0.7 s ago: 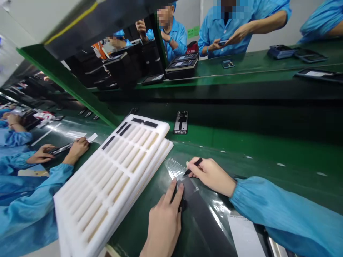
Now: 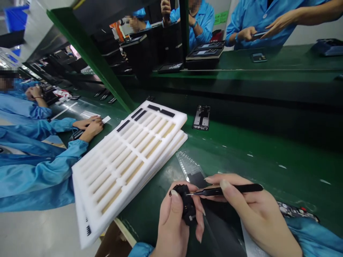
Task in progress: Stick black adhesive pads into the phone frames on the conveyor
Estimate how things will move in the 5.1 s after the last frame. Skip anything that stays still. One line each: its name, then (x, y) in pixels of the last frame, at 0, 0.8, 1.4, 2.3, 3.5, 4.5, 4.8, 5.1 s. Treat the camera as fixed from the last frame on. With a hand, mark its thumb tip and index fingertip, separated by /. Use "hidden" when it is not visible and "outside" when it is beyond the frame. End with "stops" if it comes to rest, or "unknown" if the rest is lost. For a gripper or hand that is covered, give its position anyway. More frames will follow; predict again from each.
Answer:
black tweezers: (225, 190) (280, 168) (267, 173) (313, 200) (315, 223) (314, 236) (311, 234) outside
bunch of small black plastic parts: (185, 203) (181, 196) (202, 196) (236, 197) (241, 233) (254, 250) (255, 250) (255, 247)
left hand: (175, 188)/(195, 189) (183, 184)/(187, 177) (209, 192)/(227, 178) (244, 197)/(250, 193) (232, 235)/(247, 217) (232, 240)/(250, 224) (230, 234)/(249, 222) (234, 233)/(250, 223)
right hand: (219, 185)/(210, 202) (267, 158)/(247, 164) (264, 165)/(251, 174) (304, 188)/(283, 198) (307, 210)/(288, 220) (298, 231)/(283, 226) (297, 232)/(280, 223) (334, 224)/(310, 215)

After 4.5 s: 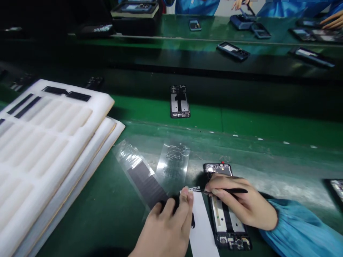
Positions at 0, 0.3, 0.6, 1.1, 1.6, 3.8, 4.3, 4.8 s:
black tweezers: (225, 191) (223, 190) (247, 177) (241, 167) (255, 169) hidden hidden (207, 183)
bunch of small black plastic parts: (191, 220) (192, 219) (191, 218) hidden hidden hidden hidden (140, 222)
open black phone frame: (227, 208) (227, 208) (227, 208) (227, 208) (228, 205) (272, 122) stops
open black phone frame: (180, 101) (180, 101) (180, 101) (180, 101) (180, 101) (210, 104) (225, 171) (226, 208)
white backing sheet with black pads: (202, 225) (202, 225) (202, 225) (202, 225) hidden (197, 207) stops
left hand: (174, 222)/(189, 196) (172, 217)/(189, 195) (175, 215)/(189, 196) unknown
right hand: (217, 191)/(207, 192) (216, 191)/(205, 191) (236, 174)/(223, 173) (237, 163)/(226, 172) (248, 164)/(236, 163) (210, 109)/(227, 106) (222, 177)/(241, 148) (209, 134)/(193, 169)

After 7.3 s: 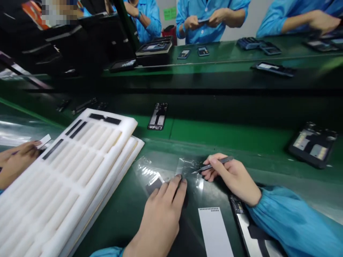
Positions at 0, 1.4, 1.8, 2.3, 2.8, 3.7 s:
black tweezers: (212, 166) (221, 194) (222, 196) (225, 198) (229, 203) (247, 217)
bunch of small black plastic parts: hidden (184, 208) (186, 209) (186, 208) (187, 205) (209, 239)
left hand: (168, 201)/(185, 183) (189, 207)/(196, 196) (191, 206)/(200, 210) (189, 205)/(201, 205) (189, 205)/(196, 191) (196, 234)/(209, 215)
right hand: (208, 158)/(204, 167) (213, 187)/(204, 194) (214, 192)/(204, 196) (215, 193)/(205, 197) (217, 198)/(206, 201) (241, 217)/(230, 214)

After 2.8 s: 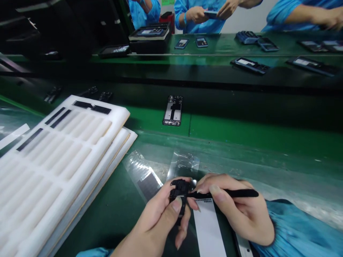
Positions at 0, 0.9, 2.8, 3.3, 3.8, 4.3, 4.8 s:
black tweezers: (222, 194) (237, 207) (265, 189) (267, 193) (277, 184) (279, 174) (278, 170)
bunch of small black plastic parts: (180, 198) (199, 229) hidden hidden hidden hidden hidden
open black phone frame: (244, 239) (244, 239) (244, 239) (244, 239) (302, 248) (295, 243) (305, 246)
left hand: (182, 197)/(189, 183) (187, 224)/(200, 206) unknown
right hand: (210, 190)/(200, 193) (231, 207)/(222, 205) (256, 184)/(244, 186) (262, 195)/(245, 188) (277, 181)/(251, 176) (281, 160)/(274, 174) (277, 159)/(283, 170)

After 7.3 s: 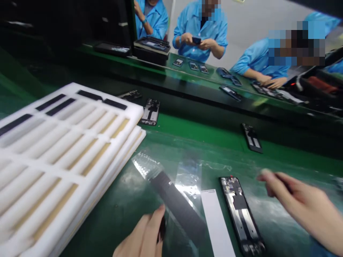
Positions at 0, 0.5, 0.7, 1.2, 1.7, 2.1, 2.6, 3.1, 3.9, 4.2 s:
black tweezers: (279, 183) (170, 167) (167, 167) (181, 175) (178, 184) (176, 175) (151, 172) (189, 208) (225, 231) (221, 158)
bunch of small black plastic parts: hidden (154, 201) (152, 199) (154, 212) (154, 205) (155, 211) (151, 218) (146, 227) (176, 237) (157, 195)
clear film with black adhesive strips: (174, 202) (174, 202) (174, 202) (168, 191) (166, 194) (156, 188) stops
clear film with small black dots: (189, 180) (189, 180) (189, 180) (184, 220) (188, 177) stops
right hand: (260, 177)/(258, 183) (162, 164)/(162, 172) (162, 164)/(159, 169) (182, 167)/(174, 170) (181, 174)/(171, 176) (170, 171)/(164, 177) (146, 168)/(147, 184) (190, 200)/(178, 200) (223, 220)/(206, 217) (223, 151)/(214, 155)

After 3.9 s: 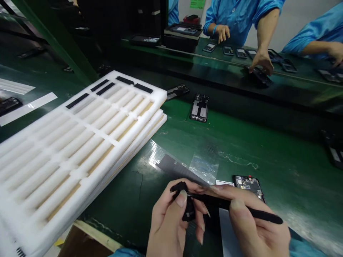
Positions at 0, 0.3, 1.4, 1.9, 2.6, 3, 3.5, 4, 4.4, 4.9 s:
black tweezers: (236, 207) (245, 150) (230, 152) (252, 163) (257, 172) (265, 182) (264, 180) (275, 176) (259, 189) (263, 191)
bunch of small black plastic parts: (185, 201) (171, 168) hidden (209, 171) (213, 175) (211, 173) (211, 176) (208, 178) hidden hidden
left hand: (181, 188)/(194, 186) (176, 171)/(182, 165) (185, 165)/(202, 156) (216, 168)/(222, 165) (220, 171)/(229, 183) (218, 171)/(224, 175) (219, 173)/(227, 177) (208, 181)/(215, 166) (205, 192)/(224, 186) (215, 198)/(223, 186)
right hand: (235, 198)/(217, 192) (249, 141)/(237, 146) (228, 146)/(222, 160) (251, 156)/(238, 159) (247, 167)/(235, 165) (248, 179)/(241, 169) (251, 177)/(239, 169) (282, 171)/(262, 175) (255, 188)/(246, 185) (256, 194)/(247, 185)

